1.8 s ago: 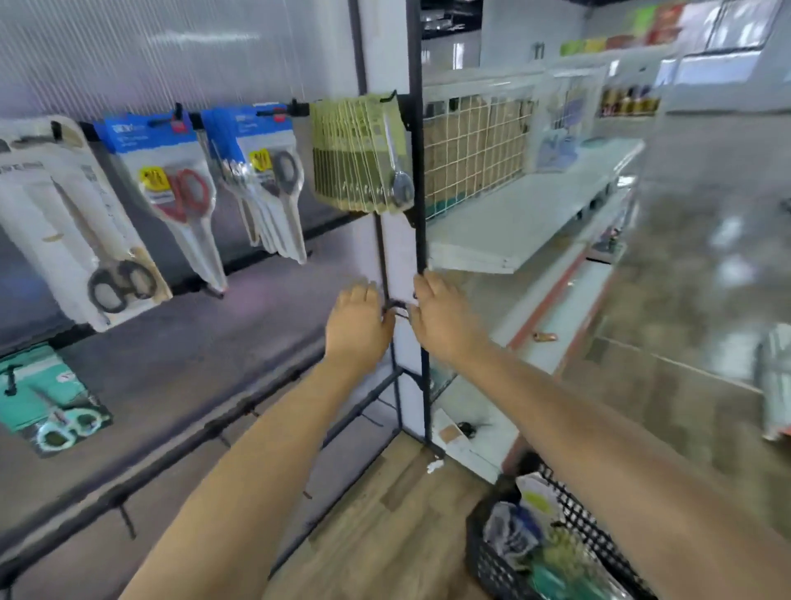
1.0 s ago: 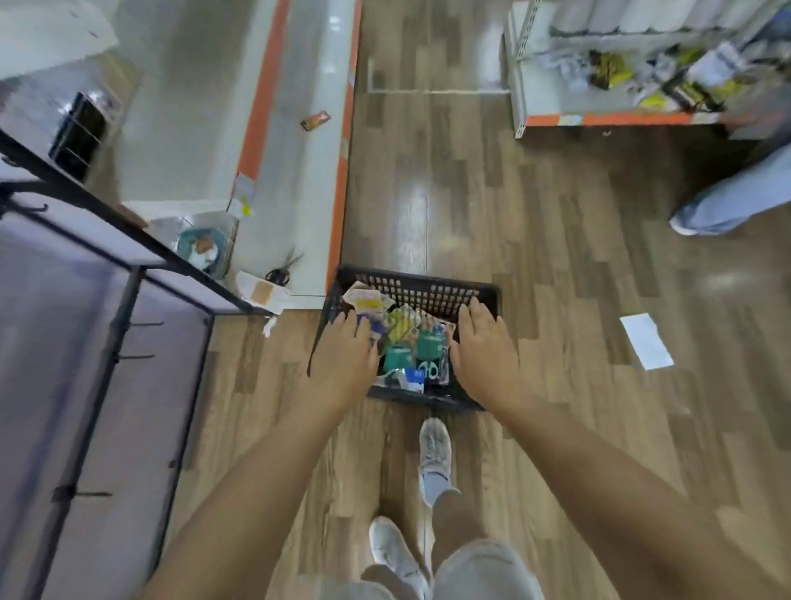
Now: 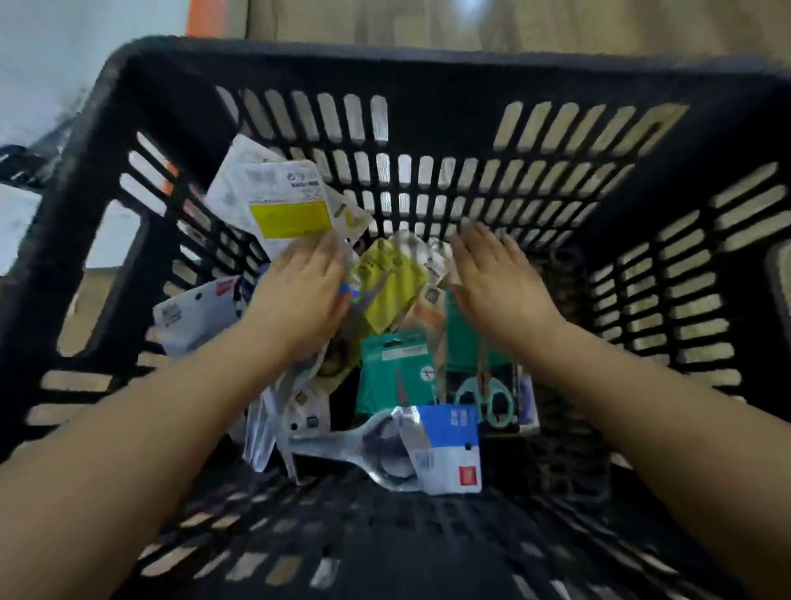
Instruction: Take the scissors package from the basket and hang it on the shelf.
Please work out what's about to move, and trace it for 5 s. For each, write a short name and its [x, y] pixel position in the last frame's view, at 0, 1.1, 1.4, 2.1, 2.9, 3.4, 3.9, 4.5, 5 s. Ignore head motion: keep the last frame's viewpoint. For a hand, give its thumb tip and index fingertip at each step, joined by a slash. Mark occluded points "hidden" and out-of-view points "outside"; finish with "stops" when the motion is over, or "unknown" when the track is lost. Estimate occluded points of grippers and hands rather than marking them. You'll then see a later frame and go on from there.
yellow-green scissors package: [378, 294] [396, 289] [400, 288] [407, 186] hidden hidden hidden hidden hidden
teal scissors package: [480, 365] [472, 341] [471, 326] [519, 245] hidden hidden hidden hidden hidden
left hand: [356, 282]/[337, 238] [407, 321]/[371, 258] [418, 312]/[379, 248] [448, 243]/[371, 177] unknown
right hand: [455, 280]/[457, 228] [429, 324]/[484, 289] [430, 312]/[481, 268] [459, 246]/[516, 187] unknown

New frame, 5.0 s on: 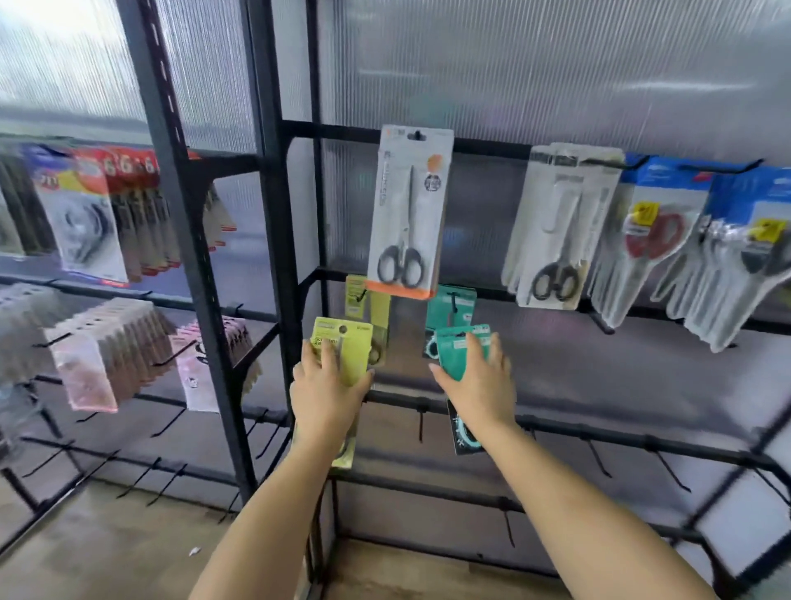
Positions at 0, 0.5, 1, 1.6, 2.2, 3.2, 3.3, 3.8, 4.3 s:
yellow-green scissors package: [334, 390] [328, 357] [331, 347] [347, 329] [357, 314] [368, 325] [368, 325] hidden hidden
teal scissors package: [470, 387] [453, 357] [453, 351] [452, 346] [447, 339] [449, 321] [449, 321] hidden hidden
left hand: [368, 370]/[325, 344] [365, 347]/[329, 317] [367, 359]/[337, 328] [382, 328]/[346, 300] [387, 331]/[355, 305] [528, 408]/[525, 366] [582, 432]/[582, 386] outside outside
right hand: [434, 361]/[471, 332] [425, 335]/[463, 318] [425, 332]/[469, 318] [425, 329]/[473, 317] [422, 310]/[457, 328] [547, 388]/[570, 353] [610, 419]/[636, 383] outside unknown

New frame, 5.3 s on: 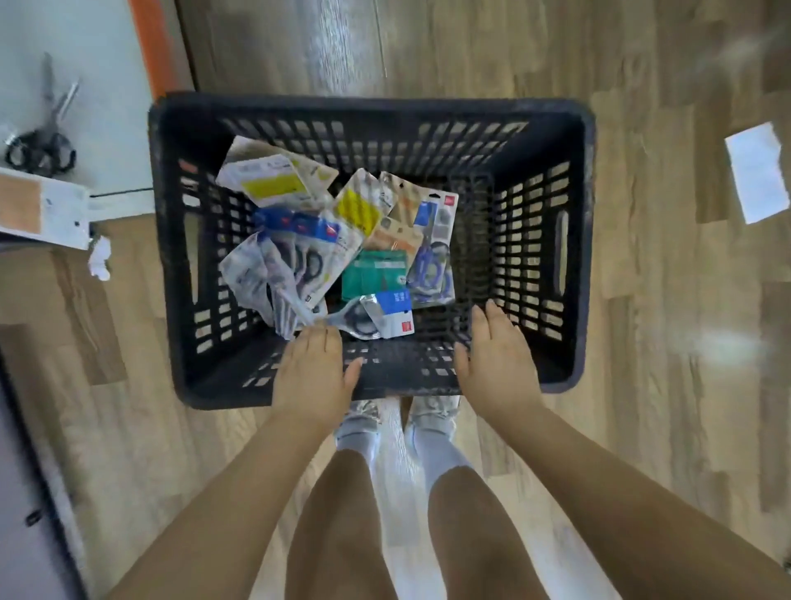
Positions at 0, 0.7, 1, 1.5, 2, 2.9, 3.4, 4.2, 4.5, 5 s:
beige scissors package: [392, 242] [392, 242] [392, 242] [407, 253] [401, 243] [363, 252] [362, 252] [361, 247] [317, 240] hidden
white package of blue scissors: [433, 244] [433, 244] [433, 244] [432, 249] [457, 241] [432, 247] [428, 248] [444, 250] [472, 227] hidden
left hand: [359, 346]/[333, 309] [394, 270]/[378, 240] [418, 244]/[390, 194] [425, 254]/[398, 206] [431, 224]/[397, 178] [400, 233]/[361, 186] [396, 252]/[359, 208] [384, 268]/[378, 223] [371, 256]/[345, 188] unknown
right hand: [458, 339]/[478, 298] [410, 217]/[423, 186] [429, 216]/[444, 182] [437, 216]/[442, 200] [475, 194]/[466, 187] [430, 220]/[447, 193] [403, 244]/[435, 207] [420, 249]/[437, 220] [429, 234]/[446, 178] unknown

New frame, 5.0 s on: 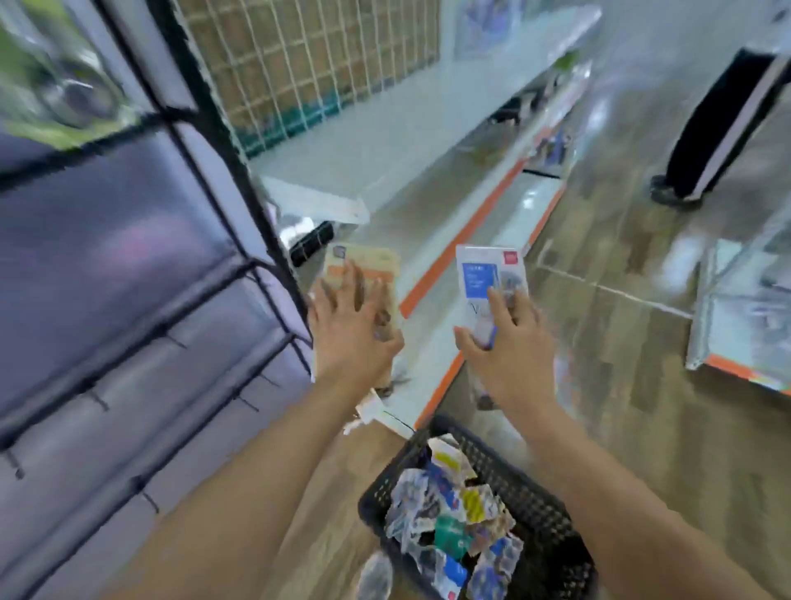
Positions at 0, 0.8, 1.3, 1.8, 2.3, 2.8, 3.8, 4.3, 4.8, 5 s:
beige scissors package: [358, 315] outside outside outside outside outside outside stops
white package of blue scissors: [494, 324] [44, 378] outside [24, 304] [2, 311] [26, 307] [6, 320] [26, 334] outside [9, 300]
left hand: [400, 328]/[379, 272] outside outside outside outside outside outside outside outside outside
right hand: [461, 325]/[489, 295] [0, 423]/[13, 348] outside outside/[6, 276] outside outside/[11, 279] outside outside outside outside

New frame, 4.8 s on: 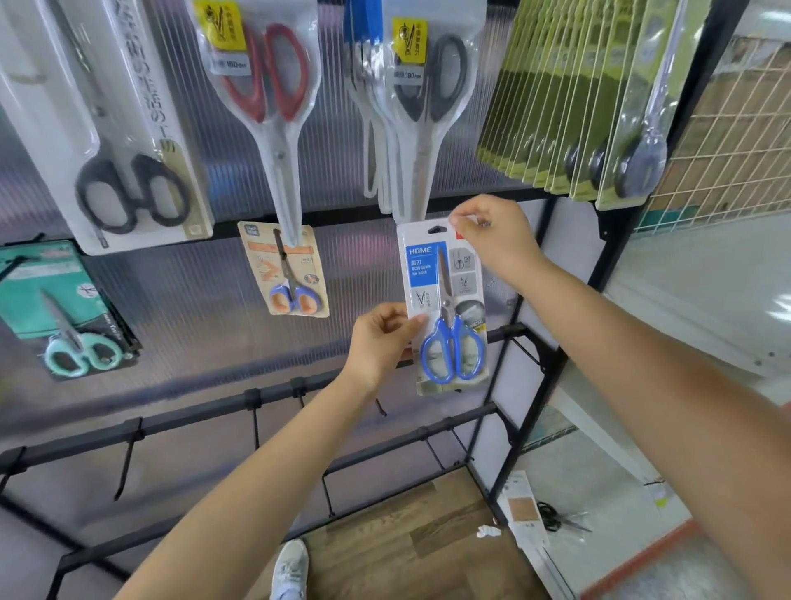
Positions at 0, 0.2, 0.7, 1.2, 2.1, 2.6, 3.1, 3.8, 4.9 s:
white package of blue scissors: [442, 306] [436, 305] [408, 269] [400, 262] [398, 279] hidden hidden hidden hidden
left hand: [420, 316]/[420, 315] [414, 313]/[412, 313] [391, 282]/[389, 293] [384, 273]/[387, 281] [581, 415]/[568, 394] outside outside outside outside
right hand: [451, 215]/[445, 215] [446, 221]/[441, 223] [424, 212]/[424, 212] [430, 205]/[423, 208] [594, 402]/[613, 369] outside outside outside outside

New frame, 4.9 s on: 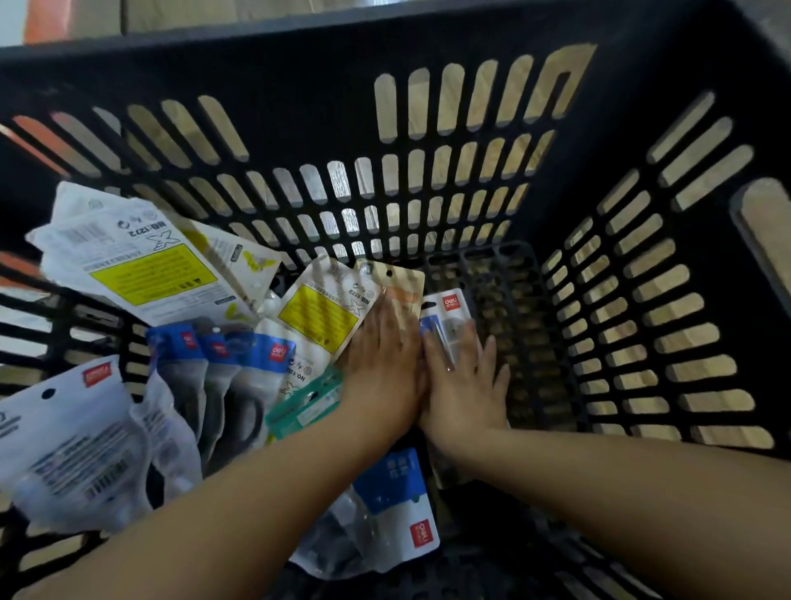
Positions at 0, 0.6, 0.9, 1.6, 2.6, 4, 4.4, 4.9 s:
beige scissors package: [395, 324] [394, 331] [409, 337] [400, 282] [368, 329] [390, 333] [215, 205] hidden
white package of blue scissors: [454, 377] [456, 378] [469, 381] [467, 387] [475, 398] [482, 358] hidden hidden
left hand: [426, 351]/[407, 295] [424, 356]/[395, 296] [440, 361]/[406, 291] [426, 333]/[394, 259] [405, 346]/[349, 284] [413, 376]/[384, 286] [375, 306]/[213, 91] unknown
right hand: [416, 389]/[430, 320] [417, 375]/[441, 315] [426, 386]/[454, 322] [419, 390]/[469, 320] [423, 401]/[466, 318] [429, 363]/[469, 287] unknown

